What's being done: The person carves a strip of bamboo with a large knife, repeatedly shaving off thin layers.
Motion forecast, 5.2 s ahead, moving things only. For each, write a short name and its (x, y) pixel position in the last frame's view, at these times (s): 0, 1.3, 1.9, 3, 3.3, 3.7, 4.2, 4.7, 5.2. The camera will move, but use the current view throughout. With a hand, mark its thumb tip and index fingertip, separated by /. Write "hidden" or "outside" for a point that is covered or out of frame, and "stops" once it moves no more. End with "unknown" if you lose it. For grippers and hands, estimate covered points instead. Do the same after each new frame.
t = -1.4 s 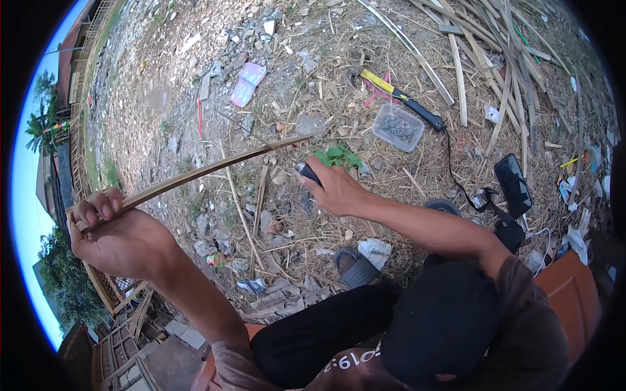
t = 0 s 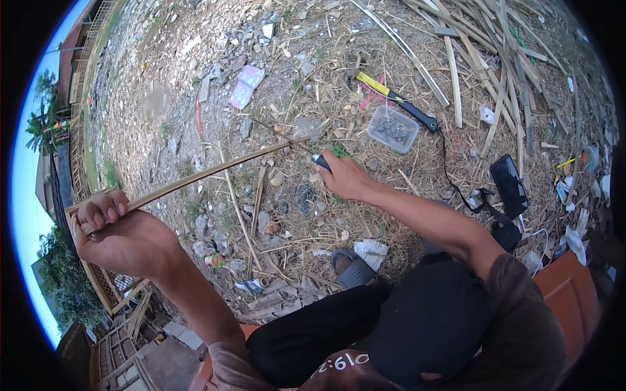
bamboo strip: (205, 173) (201, 180) (198, 184) (204, 189) (195, 199) (191, 208) (194, 203) (196, 198) (200, 200)
large black-handled knife: (298, 146) (314, 146) (312, 144) (256, 159) (271, 154) (241, 176) (258, 161) (242, 176) (261, 160)
left hand: (76, 222)/(94, 226) (77, 229)/(95, 231) (84, 246)/(92, 233) (95, 261)/(90, 243) (87, 263)/(78, 239) (96, 269)/(89, 247) (93, 271)/(85, 251) (91, 268)/(87, 247) (94, 277)/(87, 255)
right hand: (319, 168)/(326, 161) (330, 163)/(340, 160) (331, 166)/(343, 164) (288, 188)/(302, 183) (300, 177)/(313, 170) (287, 205)/(299, 194) (286, 192)/(301, 185) (284, 202)/(298, 194) (296, 193)/(307, 185)

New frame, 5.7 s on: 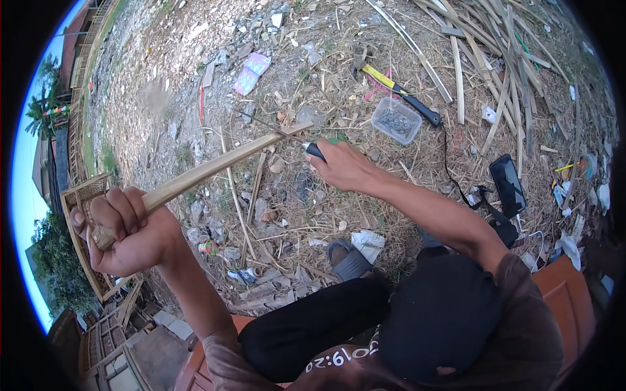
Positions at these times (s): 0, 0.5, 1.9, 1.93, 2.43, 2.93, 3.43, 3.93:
bamboo strip: (211, 167) (212, 167) (202, 166) (200, 168) (209, 167) (206, 172) (190, 168) (178, 169)
large black-handled knife: (286, 135) (300, 135) (265, 148) (247, 157) (270, 145) (293, 141) (263, 146) (140, 191)
left hand: (88, 240)/(83, 218) (85, 244)/(80, 220) (84, 234)/(82, 208) (85, 234)/(83, 209) (88, 243)/(84, 215) (85, 251)/(81, 220) (84, 233)/(74, 207) (90, 229)/(92, 210)
right hand: (314, 163)/(326, 161) (327, 153)/(338, 152) (301, 175)/(312, 169) (293, 180)/(305, 174) (299, 169)/(315, 170) (312, 155)/(328, 160) (291, 165)/(307, 165) (197, 246)/(218, 216)

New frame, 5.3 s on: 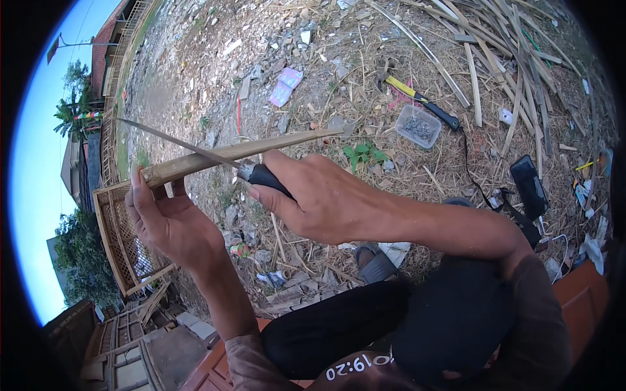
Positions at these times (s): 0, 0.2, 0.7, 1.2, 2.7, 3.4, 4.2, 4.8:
bamboo strip: (237, 152) (231, 152) (234, 158) (237, 152) (236, 156) (242, 151) (222, 152) (232, 157)
large black-handled knife: (215, 157) (224, 156) (230, 158) (223, 160) (292, 146) (319, 133) (269, 117) (195, 175)
left hand: (137, 194)/(139, 170) (129, 188)/(132, 165) (128, 193)/(132, 167) (130, 192)/(132, 165) (133, 201)/(138, 172) (127, 209)/(128, 177) (130, 183)/(137, 157) (136, 190)/(142, 175)
right hand: (268, 195)/(289, 186) (271, 186)/(290, 180) (269, 189)/(293, 184) (280, 184)/(302, 178) (331, 169)/(345, 173) (338, 154)/(354, 158) (302, 152)/(313, 148) (245, 218)/(260, 200)

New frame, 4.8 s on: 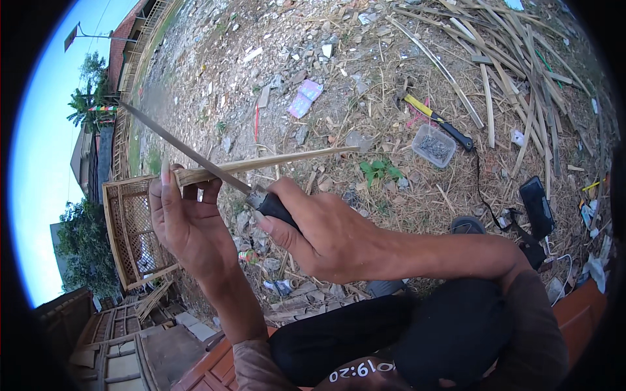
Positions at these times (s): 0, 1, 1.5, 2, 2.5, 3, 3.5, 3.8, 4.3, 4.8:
bamboo strip: (260, 162) (258, 158) (265, 165) (262, 165) (255, 168) (239, 169) (238, 171) (238, 168) (246, 168) (260, 169)
large black-handled knife: (223, 176) (255, 171) (256, 177) (257, 172) (264, 172) (264, 164) (274, 165) (270, 161) (277, 170) (298, 166)
left hand: (161, 186)/(168, 172) (154, 190)/(162, 159) (160, 194)/(167, 169) (158, 183)/(165, 169) (163, 179)/(173, 181) (163, 174)/(175, 182) (167, 185)/(171, 163) (170, 179)/(177, 173) (164, 183)/(169, 172) (155, 207)/(159, 178)
right hand: (271, 222)/(286, 206) (300, 211)/(316, 203) (294, 223)/(311, 212) (298, 210)/(318, 202) (300, 209)/(321, 202) (307, 205)/(326, 194) (310, 200)/(329, 194) (312, 201)/(330, 197) (318, 204)/(341, 202) (341, 193)/(356, 193)

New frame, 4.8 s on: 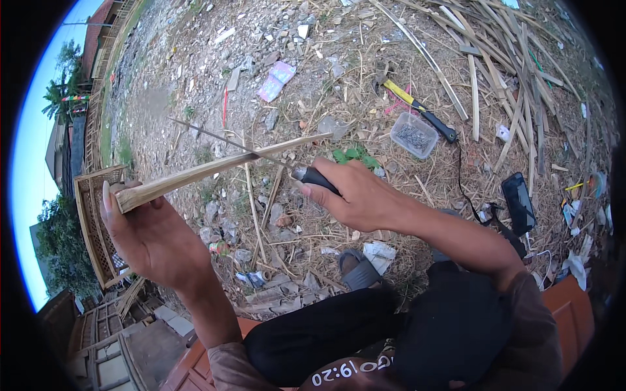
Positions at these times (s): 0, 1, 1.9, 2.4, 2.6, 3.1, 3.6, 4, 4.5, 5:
bamboo strip: (221, 164) (221, 164) (235, 192) (300, 210) (328, 181) (318, 122) (312, 131) (307, 146) (223, 103) (220, 115)
large black-handled knife: (266, 157) (325, 145) (354, 143) (388, 72) (427, 25) hidden hidden outside outside (278, 75)
left hand: (106, 218)/(107, 183) (104, 220)/(108, 191) (133, 250)/(152, 248) (193, 316)/(207, 317) (212, 297)/(232, 293) (244, 104)/(250, 58) (297, 72)/(280, 44) (277, 72)/(282, 64) (177, 82)/(163, 68) (149, 96)/(166, 88)
right hand: (314, 188)/(331, 187) (351, 161)/(362, 167) (373, 161)/(382, 165) (391, 82)/(383, 95) (424, 36)/(414, 51) (183, 1)/outside (167, 17)/outside (176, 37)/(220, 10) outside (323, 110)/(335, 106)

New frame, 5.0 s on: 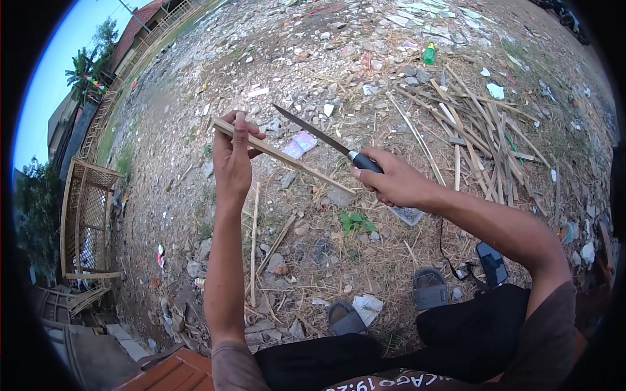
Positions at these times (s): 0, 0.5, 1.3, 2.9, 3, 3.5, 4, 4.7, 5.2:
bamboo strip: (284, 157) (279, 163) (287, 168) (286, 171) (290, 171) (284, 170) (285, 163) (280, 166) (277, 165)
large black-handled knife: (331, 143) (298, 170) (283, 179) (280, 189) (313, 186) (286, 186) (319, 189) (339, 201) (357, 205)
left hand: (239, 120)/(244, 120) (229, 122)/(230, 114) (210, 129)/(185, 115) (202, 130)/(200, 108) (202, 135)/(203, 112) (202, 139)/(214, 124) (209, 136)/(219, 125) (205, 138)/(215, 124) (198, 139)/(209, 124)
right hand: (357, 173)/(361, 173) (319, 213)/(321, 193) (305, 234)/(306, 199) (318, 223)/(320, 212) (323, 222)/(325, 210) (316, 226)/(315, 208) (329, 224)/(331, 213) (351, 223)/(353, 216) (364, 228)/(366, 221)

